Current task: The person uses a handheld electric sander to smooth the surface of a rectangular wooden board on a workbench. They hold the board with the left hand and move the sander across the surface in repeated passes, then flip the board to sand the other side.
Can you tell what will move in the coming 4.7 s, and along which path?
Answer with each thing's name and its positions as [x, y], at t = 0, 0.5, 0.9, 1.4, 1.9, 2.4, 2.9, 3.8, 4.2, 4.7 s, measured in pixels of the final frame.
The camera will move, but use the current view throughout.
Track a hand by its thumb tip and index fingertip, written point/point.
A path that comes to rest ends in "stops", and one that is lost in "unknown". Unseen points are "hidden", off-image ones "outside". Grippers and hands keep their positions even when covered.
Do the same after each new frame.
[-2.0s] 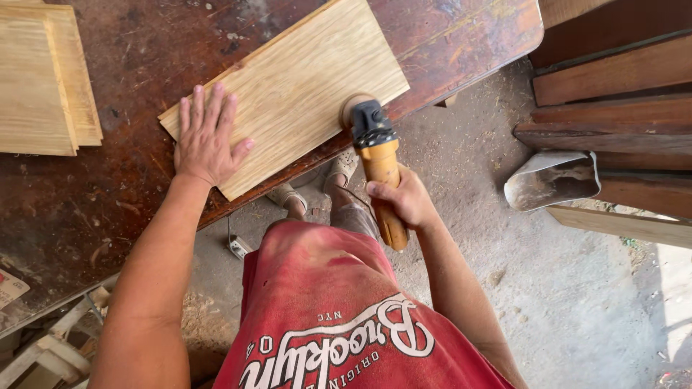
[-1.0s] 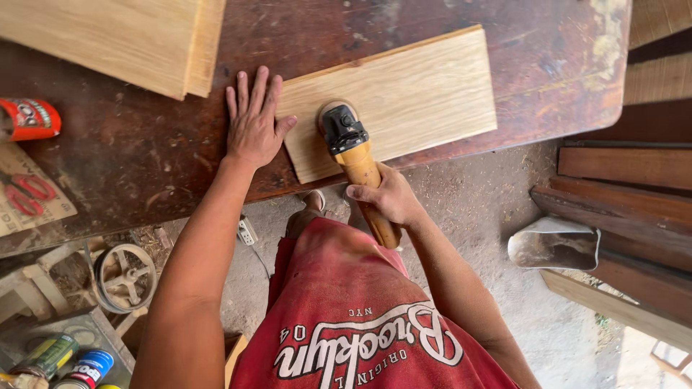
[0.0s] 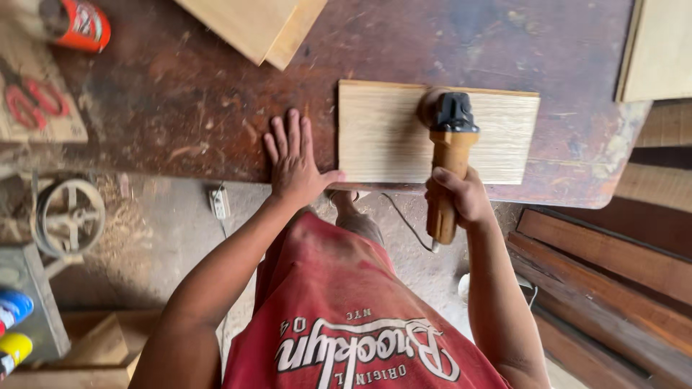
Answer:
yellow and black electric sander: [450, 158] [376, 159] [497, 155] [445, 181] [574, 220] [560, 267] [484, 262] [460, 200] [427, 201] [546, 193]
light rectangular wooden board: [435, 134] [426, 132] [435, 130] [446, 120] [460, 132] [511, 146] [445, 115] [456, 113] [452, 111] [466, 111]
left hand: [344, 175]/[300, 117] [336, 175]/[284, 115] [347, 172]/[360, 98] [377, 154]/[386, 73] [392, 194]/[398, 123] [392, 183]/[417, 155] [392, 92]/[371, 77] [367, 94]/[375, 63] [378, 81]/[377, 53] [393, 85]/[386, 54]
right hand: [433, 172]/[433, 170] [368, 185]/[373, 173] [485, 163]/[484, 164] [438, 203]/[441, 191] [559, 238]/[548, 219] [551, 277]/[537, 255] [470, 285]/[463, 261] [443, 210]/[446, 206] [418, 215]/[421, 206] [535, 194]/[528, 195]

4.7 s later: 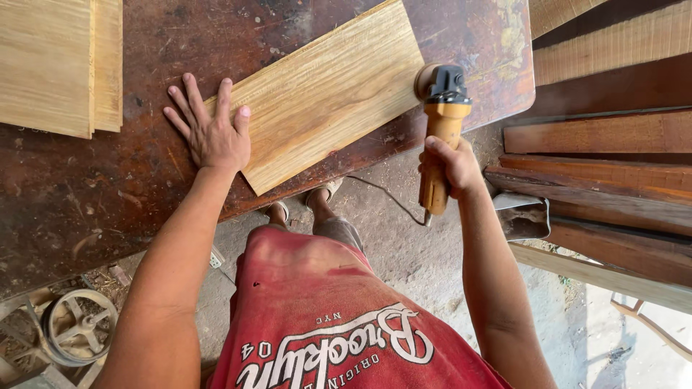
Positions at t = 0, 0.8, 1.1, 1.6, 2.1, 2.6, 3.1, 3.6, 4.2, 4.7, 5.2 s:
yellow and black electric sander: [442, 133] [426, 154] [334, 197] [344, 198] [334, 199] [346, 167] [442, 110] [447, 121] [420, 148] [394, 152] [302, 184]
light rectangular wooden board: [320, 97] [321, 100] [321, 103] [324, 97] [323, 102] [322, 95] [322, 89] stops
left hand: [245, 107]/[226, 81] [243, 108]/[226, 83] [242, 109]/[224, 80] [254, 123]/[232, 77] [251, 119]/[239, 79] [261, 141]/[240, 84] [265, 153]/[241, 81] [264, 150]/[236, 78] [264, 147]/[236, 77] [253, 129]/[239, 85] [235, 119]/[224, 88]
right hand: [430, 140]/[430, 142] [414, 166]/[414, 166] [322, 222]/[328, 207] [330, 218]/[336, 211] [317, 213]/[326, 209] [329, 184]/[341, 180] [427, 119]/[429, 122] [432, 132]/[432, 133] [409, 157]/[409, 154] [383, 167]/[385, 164] [296, 211]/[304, 196]

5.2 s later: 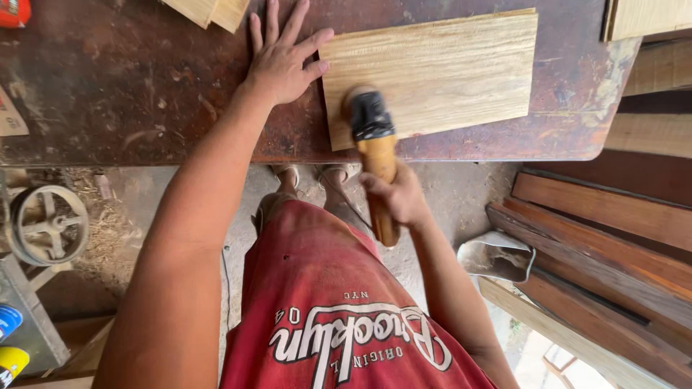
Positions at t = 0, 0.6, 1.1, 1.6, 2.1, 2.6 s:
yellow and black electric sander: [376, 160] [511, 125] [397, 162] [453, 137] [415, 124] [531, 133]
left hand: [329, 73]/[330, 39] [331, 95]/[327, 41] [329, 81]/[330, 41] [328, 66]/[334, 34] [335, 78]/[328, 35] [339, 72]/[341, 21]
right hand: [364, 183]/[370, 172] [499, 132]/[497, 134] [388, 185]/[388, 174] [432, 147]/[434, 146] [401, 143]/[406, 141] [515, 140]/[509, 143]

